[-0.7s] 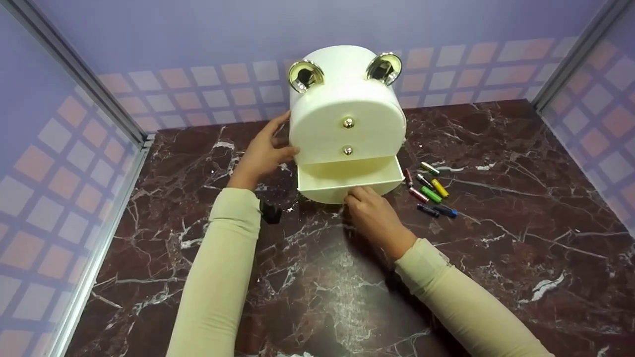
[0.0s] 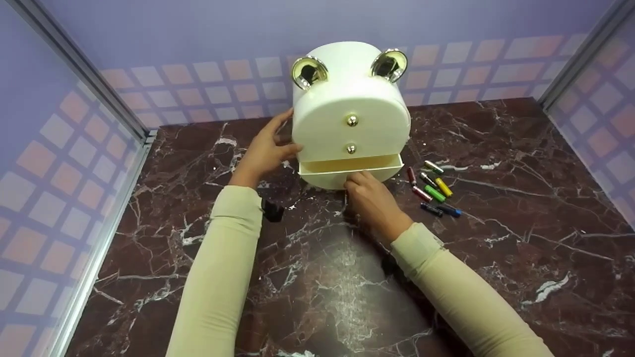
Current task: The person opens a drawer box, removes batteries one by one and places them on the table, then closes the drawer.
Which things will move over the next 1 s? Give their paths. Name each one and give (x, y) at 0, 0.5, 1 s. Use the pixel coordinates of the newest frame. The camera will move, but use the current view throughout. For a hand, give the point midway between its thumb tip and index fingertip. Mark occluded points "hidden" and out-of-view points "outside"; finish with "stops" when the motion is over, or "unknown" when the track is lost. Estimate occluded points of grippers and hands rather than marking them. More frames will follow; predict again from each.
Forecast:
right hand: (349, 184) (347, 174) (347, 171)

